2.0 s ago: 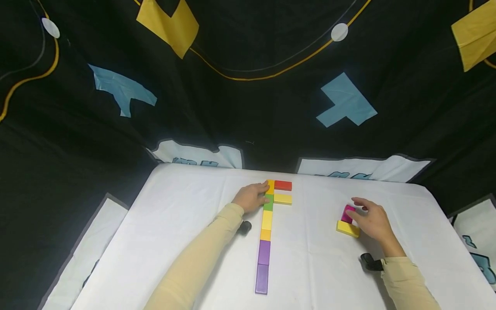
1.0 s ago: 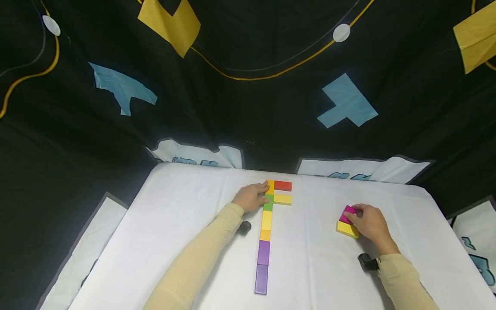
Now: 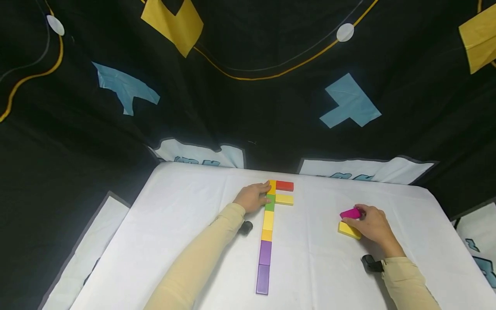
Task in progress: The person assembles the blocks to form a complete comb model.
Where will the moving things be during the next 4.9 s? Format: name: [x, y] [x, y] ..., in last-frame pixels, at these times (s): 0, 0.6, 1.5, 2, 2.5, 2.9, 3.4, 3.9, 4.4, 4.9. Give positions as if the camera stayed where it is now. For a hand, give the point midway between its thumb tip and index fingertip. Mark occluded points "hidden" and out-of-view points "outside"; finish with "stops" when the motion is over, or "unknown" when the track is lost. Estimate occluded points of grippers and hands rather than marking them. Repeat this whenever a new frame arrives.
magenta rectangular block: [351, 214] [352, 212] [340, 208] [329, 208] [319, 208] [310, 208] [301, 210] [291, 212] [287, 214] [287, 215]
right hand: [343, 213] [345, 212] [333, 208] [322, 207] [312, 206] [304, 207] [294, 210] [284, 213] [279, 216] [285, 212]

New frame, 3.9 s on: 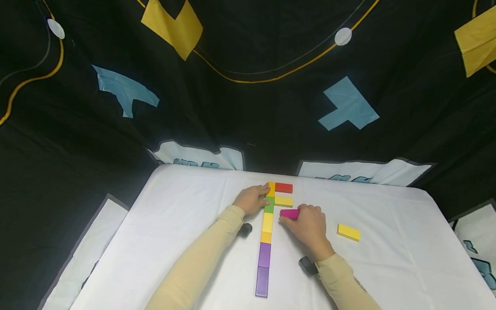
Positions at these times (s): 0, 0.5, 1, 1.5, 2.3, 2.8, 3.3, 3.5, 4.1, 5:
right hand: [283, 215] [278, 218] [284, 214] [282, 216] [281, 217] [299, 207] [322, 207] [332, 211] [346, 222] [339, 228]

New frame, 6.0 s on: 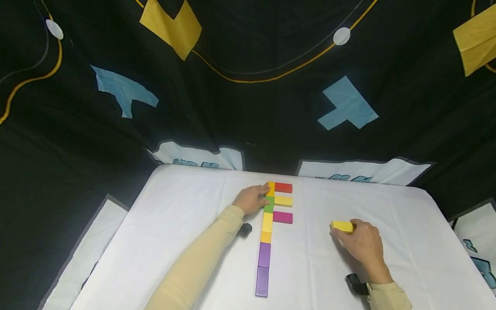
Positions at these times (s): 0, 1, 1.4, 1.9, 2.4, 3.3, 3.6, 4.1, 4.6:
yellow rectangular block: [342, 226] [319, 228] [310, 229] [297, 232] [290, 233] [287, 232] [286, 232] stops
right hand: [336, 225] [312, 227] [303, 228] [290, 232] [283, 235] [287, 232] [286, 232] stops

